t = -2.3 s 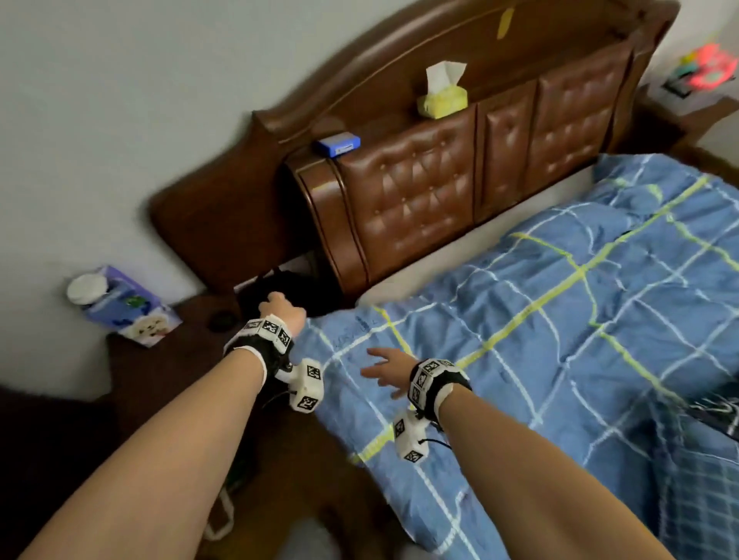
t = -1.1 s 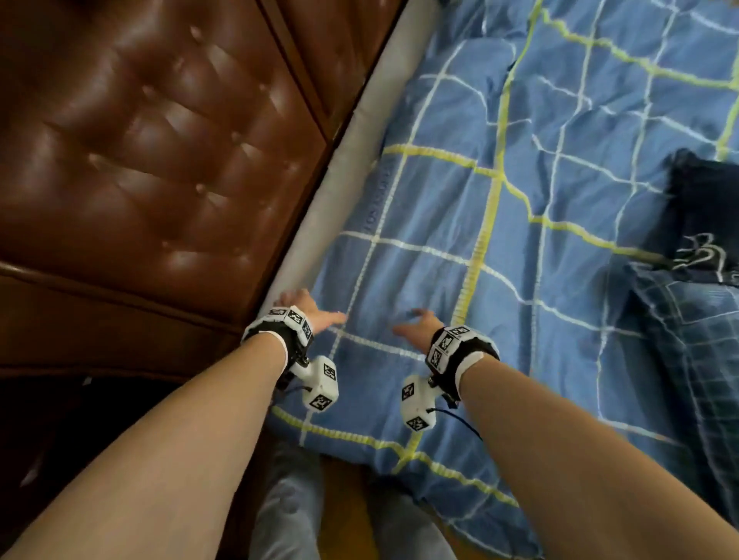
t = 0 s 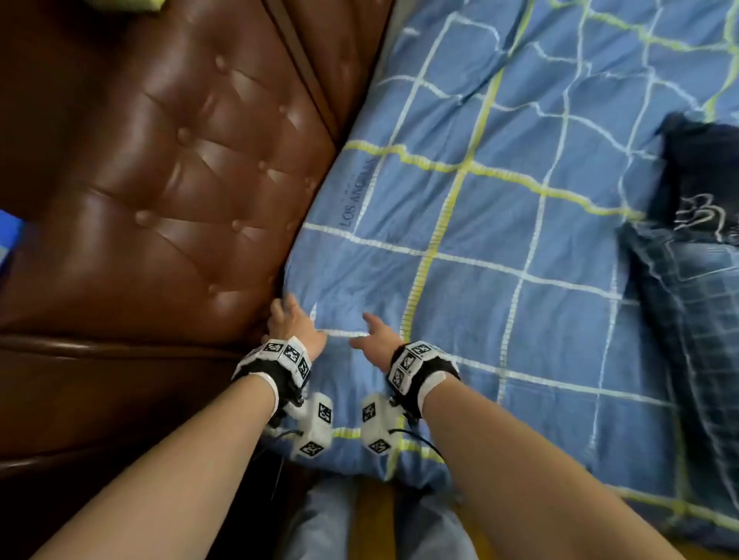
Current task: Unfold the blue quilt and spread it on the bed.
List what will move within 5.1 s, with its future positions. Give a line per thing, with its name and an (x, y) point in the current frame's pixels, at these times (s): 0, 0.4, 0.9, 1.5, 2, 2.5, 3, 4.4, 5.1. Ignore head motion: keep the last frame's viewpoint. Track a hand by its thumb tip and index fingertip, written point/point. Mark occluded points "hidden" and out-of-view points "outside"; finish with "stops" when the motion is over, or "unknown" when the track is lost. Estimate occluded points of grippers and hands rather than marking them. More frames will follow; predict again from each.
blue quilt with white and yellow grid: (531, 242) (561, 176) stops
left hand: (322, 334)/(289, 301) (497, 274)/(477, 252) outside outside outside outside outside outside outside
right hand: (349, 341)/(365, 316) (582, 322)/(578, 298) outside outside outside outside outside outside outside

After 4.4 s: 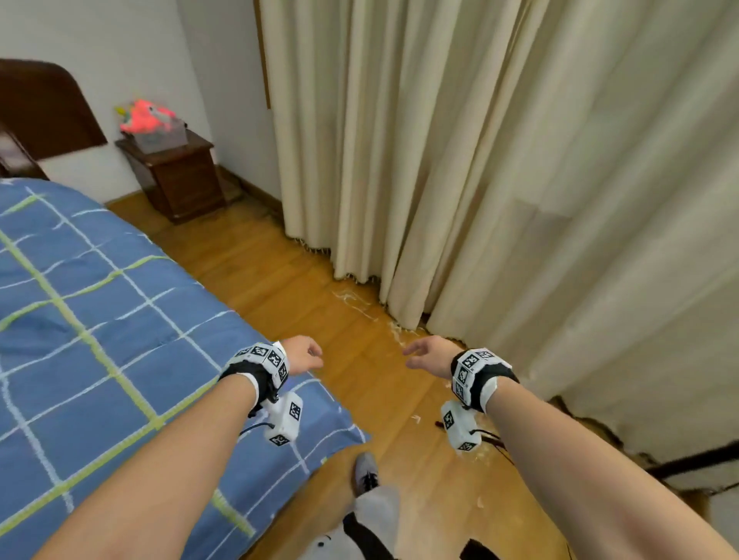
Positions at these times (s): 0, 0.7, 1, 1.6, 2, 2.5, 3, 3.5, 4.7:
blue quilt with white and yellow grid: (92, 346) (92, 346) (92, 346) (92, 346) (92, 346) (92, 346) outside outside outside
left hand: (321, 366)/(318, 357) (273, 180)/(269, 182) (221, 160)/(215, 167) (130, 89)/(124, 94) (46, 86)/(42, 92) (6, 121)/outside (8, 176)/outside outside/(6, 178) (46, 114)/(44, 128)
right hand: (403, 367)/(403, 359) (325, 173)/(322, 176) (255, 135)/(251, 140) (171, 90)/(169, 95) (79, 81)/(76, 85) (18, 113)/(10, 120) (17, 188)/outside outside/(11, 153) (30, 119)/(18, 128)

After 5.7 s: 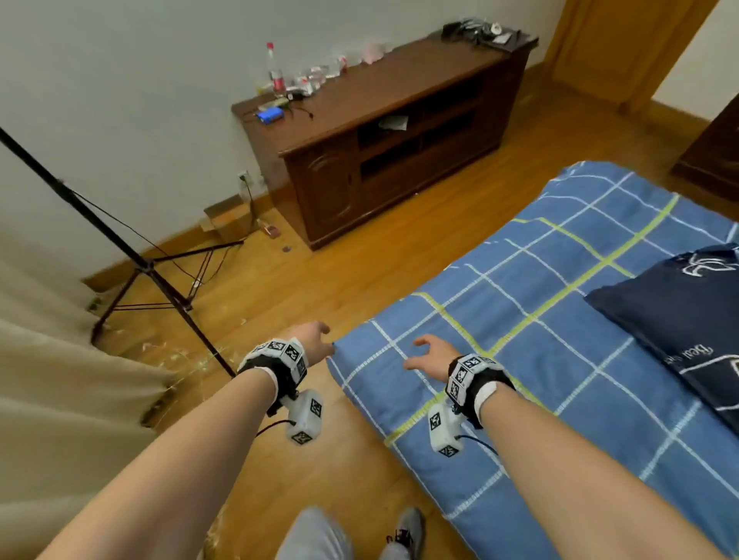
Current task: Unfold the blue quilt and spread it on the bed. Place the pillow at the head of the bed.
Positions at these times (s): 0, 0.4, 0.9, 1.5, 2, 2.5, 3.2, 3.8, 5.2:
blue quilt with white and yellow grid: (577, 335) (577, 335) (478, 304) (672, 440) stops
navy pillow with white print: (687, 323) (687, 323) (687, 323) (687, 323) (687, 323) (687, 323) (672, 334) (727, 373) outside
left hand: (333, 348)/(325, 331) (371, 329)/(359, 319) (354, 318)/(347, 320) (479, 329)/(472, 318) outside/(735, 396) outside outside outside outside
right hand: (404, 367)/(414, 348) (387, 323)/(414, 337) (380, 324)/(383, 326) (524, 361)/(535, 358) outside outside outside outside outside

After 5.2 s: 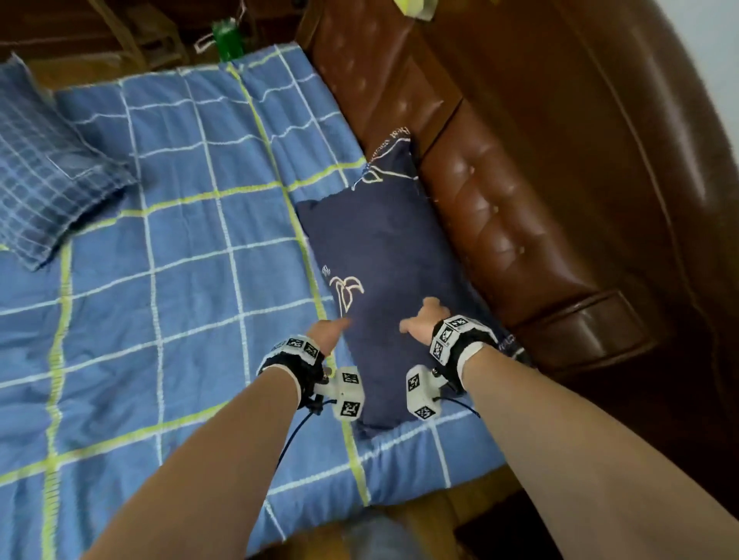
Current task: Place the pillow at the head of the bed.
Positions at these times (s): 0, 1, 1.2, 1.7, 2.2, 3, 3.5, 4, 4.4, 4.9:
navy pillow with white print: (387, 277) (394, 275) (392, 277) (386, 273) (370, 253) stops
left hand: (353, 319)/(341, 331) (342, 273)/(329, 282) (359, 289)/(316, 297) (377, 275)/(353, 271) outside unknown
right hand: (399, 328)/(427, 304) (411, 269)/(440, 242) (394, 270)/(431, 236) (388, 262)/(414, 235) (16, 390)/(69, 303) unknown

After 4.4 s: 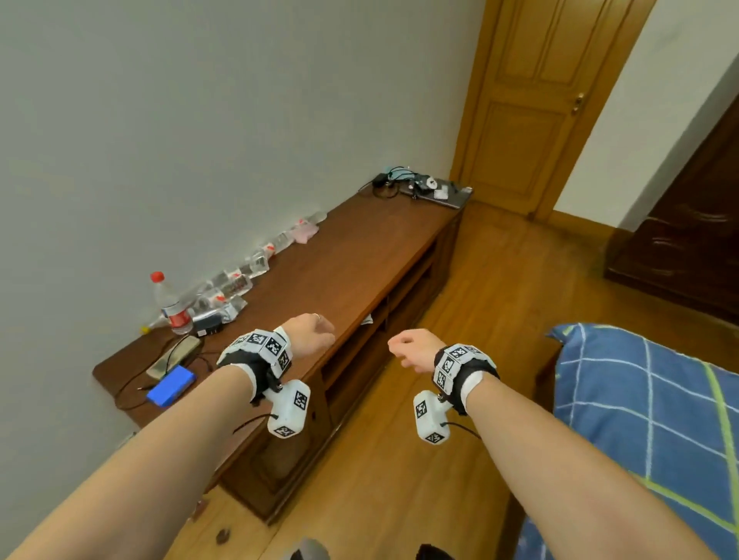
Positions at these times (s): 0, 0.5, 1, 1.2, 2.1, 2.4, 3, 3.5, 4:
left hand: (331, 342)/(332, 335) (480, 216)/(479, 217) (595, 184)/(596, 187) (634, 160)/(636, 162) outside outside outside outside outside
right hand: (389, 350)/(387, 347) (510, 233)/(511, 235) (611, 214)/(612, 217) (646, 189)/(646, 192) outside outside outside outside outside

